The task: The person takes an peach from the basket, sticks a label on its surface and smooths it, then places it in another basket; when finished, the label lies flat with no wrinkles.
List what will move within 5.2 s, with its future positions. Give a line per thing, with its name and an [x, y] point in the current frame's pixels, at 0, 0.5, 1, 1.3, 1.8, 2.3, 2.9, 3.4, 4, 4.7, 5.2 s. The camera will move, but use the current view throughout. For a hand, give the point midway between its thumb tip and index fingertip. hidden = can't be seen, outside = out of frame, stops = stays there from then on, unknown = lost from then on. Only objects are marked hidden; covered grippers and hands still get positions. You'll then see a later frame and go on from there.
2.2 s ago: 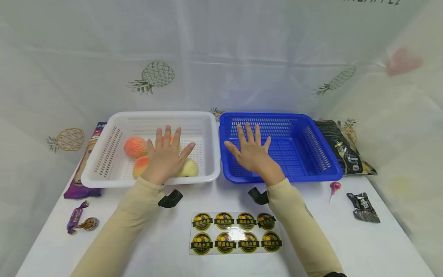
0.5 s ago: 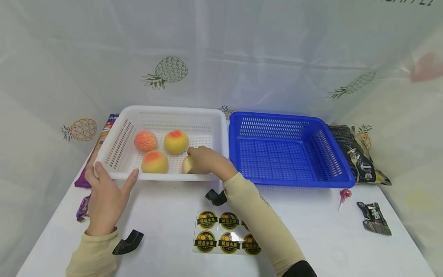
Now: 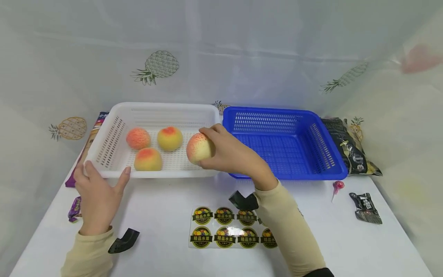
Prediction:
speckled red and pale yellow peach: [201, 148] [268, 183] [289, 206] [290, 203] [293, 207] stops
sheet of round fruit labels: [234, 227] [234, 227] [234, 227] [234, 227] [234, 227] [234, 227] [234, 227] [235, 225] [236, 217] [225, 209] [229, 214]
round black and gold label: [202, 215] [202, 215] [202, 215] [202, 215] [202, 215] [202, 215] [202, 215] [202, 215] [211, 202] [213, 199] [214, 195]
round black and gold label: [224, 215] [224, 215] [224, 215] [224, 215] [224, 215] [224, 215] [224, 215] [224, 215] [233, 205] hidden hidden
left hand: [103, 167] [112, 169] [111, 170] [112, 169] [112, 169] [112, 169] [185, 215] [198, 215] [207, 211] [211, 210] [208, 210]
right hand: [199, 148] [269, 187] [291, 210] [293, 208] [296, 213] [296, 212] [296, 212] [267, 233] [243, 217] [217, 207] [224, 203]

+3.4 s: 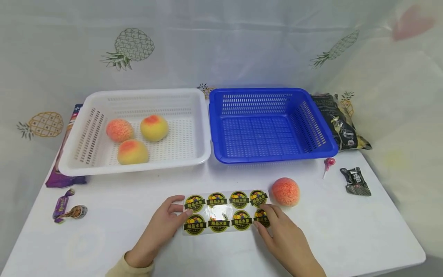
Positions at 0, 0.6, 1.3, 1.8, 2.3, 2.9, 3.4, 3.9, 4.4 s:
speckled red and pale yellow peach: [285, 192] [285, 192] [285, 192] [285, 192] [285, 192] [285, 192] [285, 192] [282, 188] [221, 197]
sheet of round fruit labels: [228, 212] [226, 205] [211, 201] [213, 207] [218, 213] [215, 220] stops
round black and gold label: [195, 203] [201, 192] [202, 188] [202, 184] [212, 185] [222, 187] [224, 187] [232, 181] [239, 174]
round black and gold label: [217, 201] [223, 194] hidden hidden [210, 203] [206, 203] [206, 203] [206, 203] hidden
left hand: [188, 206] [195, 202] [198, 201] [195, 201] [181, 213] [207, 198] unknown
right hand: [259, 218] [233, 205] [204, 198] [210, 193] [220, 188] [235, 192] [239, 191] [249, 185] [253, 178]

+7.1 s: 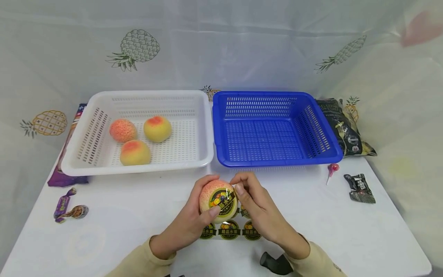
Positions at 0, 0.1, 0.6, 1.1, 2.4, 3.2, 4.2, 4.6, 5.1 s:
speckled red and pale yellow peach: [218, 201] [218, 200] [219, 201] [213, 194] [237, 174] [246, 124] [243, 125] [237, 126] [237, 126]
round black and gold label: [223, 202] [222, 201] [224, 202] [217, 192] [241, 172] hidden hidden hidden hidden
left hand: [219, 194] [219, 194] [220, 195] [214, 190] [240, 163] [251, 115] [249, 121] [249, 119] [93, 168]
right hand: [235, 189] [233, 189] [233, 186] [271, 158] [252, 173] [310, 143] unknown

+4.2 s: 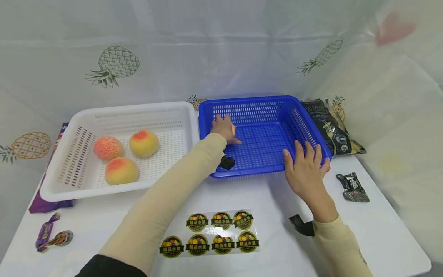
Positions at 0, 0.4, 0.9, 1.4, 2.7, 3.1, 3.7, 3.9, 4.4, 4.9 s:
yellow peach with red tip: [144, 144] [144, 144] [144, 144] [144, 144] [139, 145] [146, 143] [231, 204] [234, 200] [217, 197] [213, 196]
left hand: [235, 128] [234, 126] [71, 189] [59, 191] [61, 191] [61, 190] [62, 189] [61, 189] [62, 189] [66, 192]

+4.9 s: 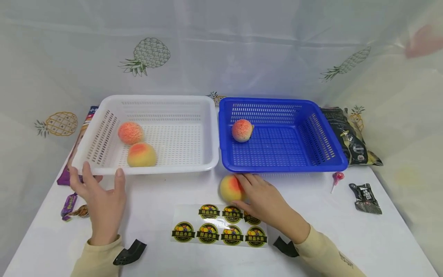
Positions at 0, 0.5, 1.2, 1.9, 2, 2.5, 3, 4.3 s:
sheet of round fruit labels: [219, 225] [219, 225] [220, 226] [221, 224] [221, 224] [219, 220] [223, 225] [222, 237]
round black and gold label: [209, 212] [209, 212] [216, 216] [222, 213] [222, 213] [223, 209] [222, 208] [254, 192]
left hand: [99, 170] [173, 211] [189, 211] [205, 215] [205, 216] [210, 219] [204, 222] [239, 187]
right hand: [235, 190] [244, 192] [223, 219] [218, 222] [218, 222] [221, 220] [229, 218] [265, 197]

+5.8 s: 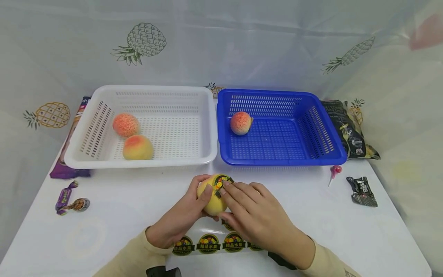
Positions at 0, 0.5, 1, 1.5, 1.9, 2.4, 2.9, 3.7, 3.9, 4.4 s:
yellow peach with red tip: [215, 195] [218, 197] [219, 197] [221, 199] [224, 203] [224, 175] [242, 137] [247, 148] stops
round black and gold label: [222, 185] [226, 190] [228, 194] [230, 198] [232, 203] [234, 170] [255, 135] hidden hidden hidden
left hand: [215, 184] [220, 189] [222, 188] [223, 188] [224, 193] [220, 168] [244, 135] [251, 150] stops
right hand: [222, 205] [236, 190] [239, 188] [236, 191] [237, 195] [303, 150] [336, 134] unknown

